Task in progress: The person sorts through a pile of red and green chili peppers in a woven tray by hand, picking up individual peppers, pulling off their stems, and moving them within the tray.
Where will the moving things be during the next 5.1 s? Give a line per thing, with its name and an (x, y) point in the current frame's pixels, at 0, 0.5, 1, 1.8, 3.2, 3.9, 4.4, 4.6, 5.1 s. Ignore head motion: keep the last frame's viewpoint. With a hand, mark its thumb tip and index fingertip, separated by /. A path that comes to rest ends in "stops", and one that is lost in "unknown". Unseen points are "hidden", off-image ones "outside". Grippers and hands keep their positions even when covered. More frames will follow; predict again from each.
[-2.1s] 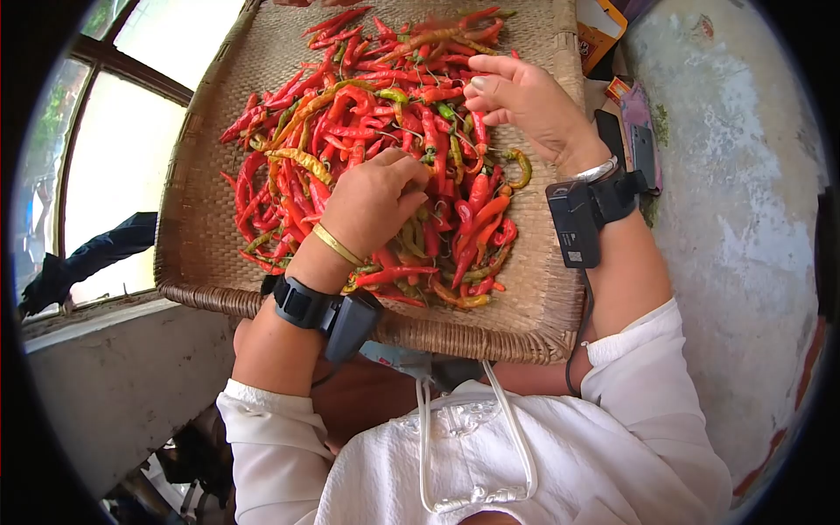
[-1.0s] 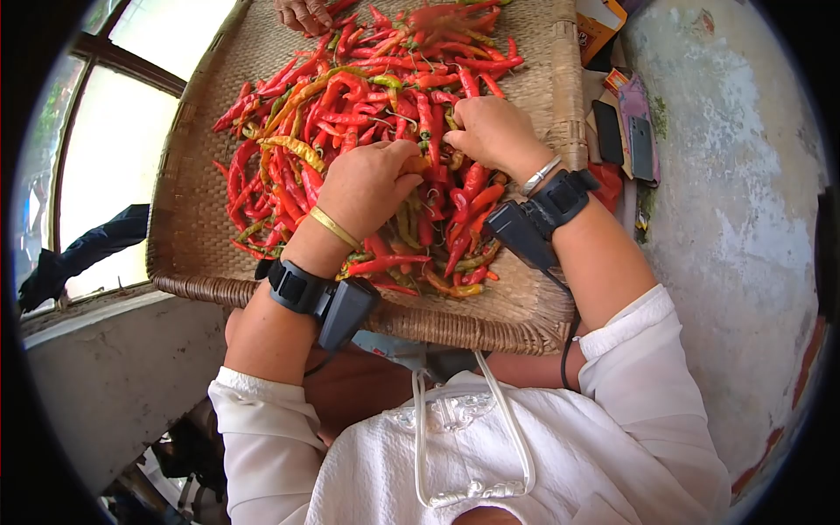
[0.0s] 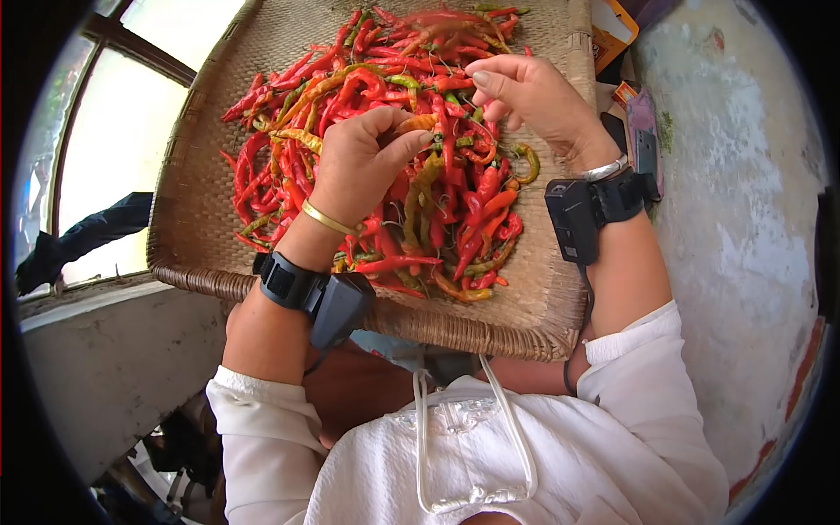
orange chili pepper: (417, 123) (434, 93) hidden hidden hidden hidden hidden hidden hidden
tapered red chili pepper: hidden hidden hidden hidden hidden (392, 132) (394, 89) outside hidden
thick red chili pepper: hidden hidden hidden hidden hidden (489, 183) (458, 196) (451, 199) (469, 129)
left hand: (422, 136)/(415, 126) (415, 129)/(400, 106) (428, 175)/(420, 160) (431, 161)/(444, 134) (405, 175)/(393, 164) (401, 136)/(396, 125) (354, 60)/(355, 63) (331, 48)/(345, 35) (462, 163)/(470, 176)
right hand: (481, 72)/(473, 72) (465, 91)/(464, 95) (430, 153)/(429, 145) (507, 57)/(502, 56) (519, 41)/(509, 41) (463, 109)/(473, 101) (449, 163)/(463, 169) (441, 164)/(452, 170) (474, 85)/(473, 106)

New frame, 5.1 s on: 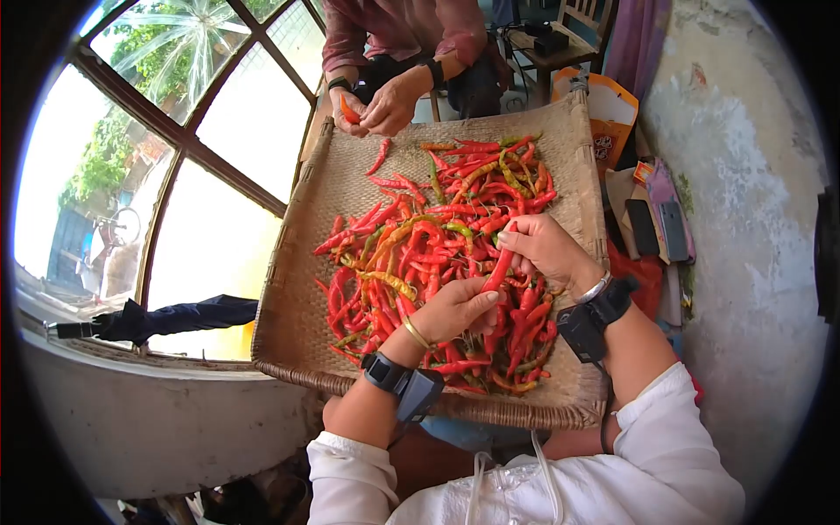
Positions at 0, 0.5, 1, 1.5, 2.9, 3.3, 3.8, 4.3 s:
wavy yellow-green chili pepper: hidden hidden hidden hidden (485, 291) (420, 213) (422, 188) (422, 188)
small red chili pepper: hidden hidden hidden hidden hidden hidden (478, 274) (449, 240)
left hand: (497, 293)/(505, 300) (414, 228)/(409, 212) (491, 302)/(495, 279) (489, 299)/(495, 275) (487, 298)/(485, 288) (441, 238)/(449, 229) (485, 287)/(484, 263) (427, 242)/(429, 238)
right hand: (499, 235)/(501, 249) (498, 290)/(502, 274) (508, 292)/(509, 281) (504, 288)/(498, 279) (502, 285)/(497, 280) (502, 263)/(503, 252) (502, 275)/(504, 269) (494, 258)/(497, 243)

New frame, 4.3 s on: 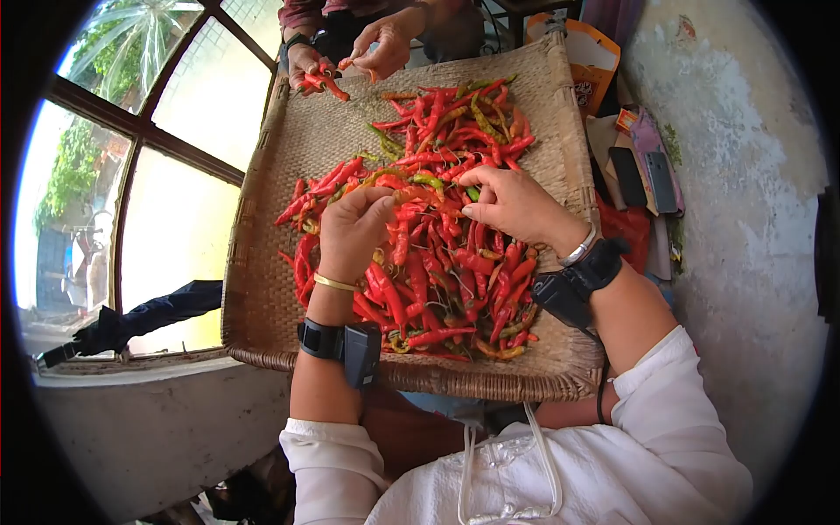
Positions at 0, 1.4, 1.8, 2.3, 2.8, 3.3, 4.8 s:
curved red chili pepper: hidden (476, 263) (341, 123) (342, 126) (342, 126) (342, 126) hidden
left hand: (388, 198)/(390, 194) (463, 277)/(463, 265) (344, 168)/(342, 156) (401, 228)/(398, 218) (443, 237)/(431, 201) (416, 237)/(391, 230) (435, 238)/(431, 217)
right hand: (467, 212)/(469, 194) (457, 172)/(454, 155) (451, 193)/(450, 188) (450, 242)/(449, 224) (437, 211)/(436, 204) (446, 183)/(448, 145) (451, 196)/(442, 200)

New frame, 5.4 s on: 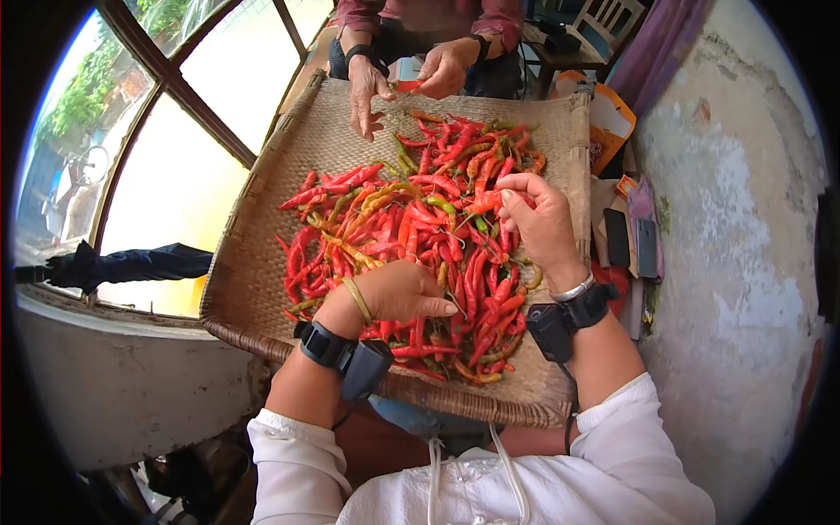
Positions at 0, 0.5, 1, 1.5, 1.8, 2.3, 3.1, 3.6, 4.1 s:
curled red chili pepper: hidden hidden hidden hidden (449, 249) (451, 230) hidden hidden hidden
slender red chili pepper: hidden hidden hidden hidden hidden hidden (450, 256) (479, 196) hidden
left hand: (450, 317)/(437, 308) (449, 246)/(452, 259) (419, 251)/(400, 239) (432, 260)/(428, 241) (444, 255)/(451, 236) (435, 231)/(438, 235) (451, 262)/(456, 245) (445, 277)/(442, 263) (450, 308)/(445, 294)
right hand: (505, 193)/(497, 187) (488, 198)/(476, 195) (467, 236)/(467, 226) (456, 257)/(467, 251) (455, 263)/(462, 269) (468, 228)/(469, 239) (467, 260)/(467, 259) (504, 192)/(496, 191) (470, 235)/(460, 213)

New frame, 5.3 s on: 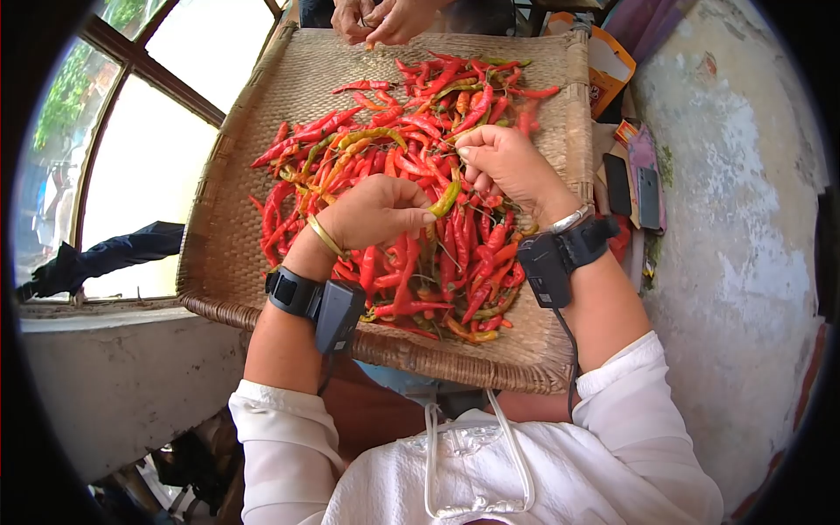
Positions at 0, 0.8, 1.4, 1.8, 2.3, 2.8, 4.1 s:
large red chili pepper: hidden hidden hidden (436, 174) (421, 179) (373, 148) hidden
left hand: (432, 218)/(427, 223) (450, 205)/(436, 190) (391, 150)/(388, 129) (416, 192)/(423, 169) (414, 171)/(411, 160) (330, 113)/(340, 117) (414, 176)/(408, 151)
right hand: (460, 150)/(456, 158) (443, 171)/(435, 175) (450, 226)/(432, 206) (452, 232)/(447, 228) (448, 176)/(454, 180) (448, 181)/(454, 189) (450, 184)/(448, 170)

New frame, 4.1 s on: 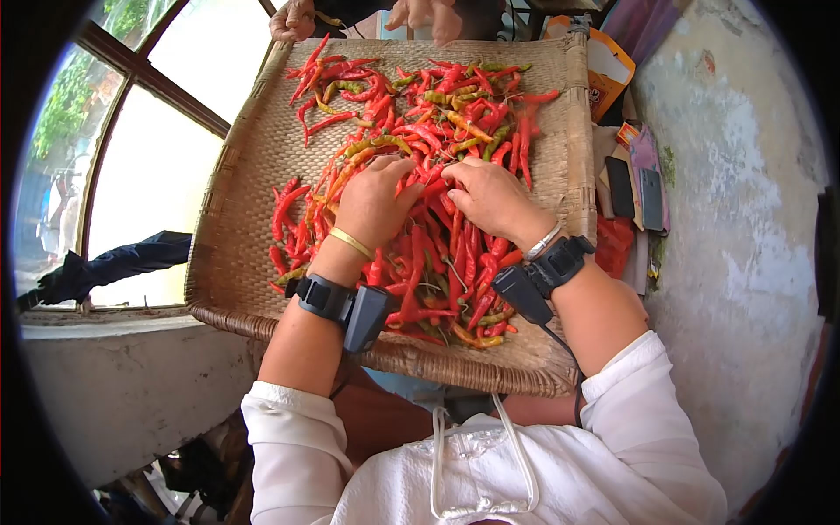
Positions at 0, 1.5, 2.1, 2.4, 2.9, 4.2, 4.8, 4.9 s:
left hand: (418, 186)/(411, 160) (373, 147)/(366, 131) (429, 207)/(428, 186) (461, 238)/(455, 234) (460, 220)/(454, 230) (466, 234)/(456, 245) (421, 197)/(423, 188) (440, 225)/(442, 211)
right hand: (453, 193)/(451, 178) (460, 225)/(462, 208) (458, 221)/(472, 215) (453, 202)/(468, 207) (447, 185)/(460, 200) (474, 182)/(457, 185) (469, 231)/(458, 215) (468, 229)/(460, 217)

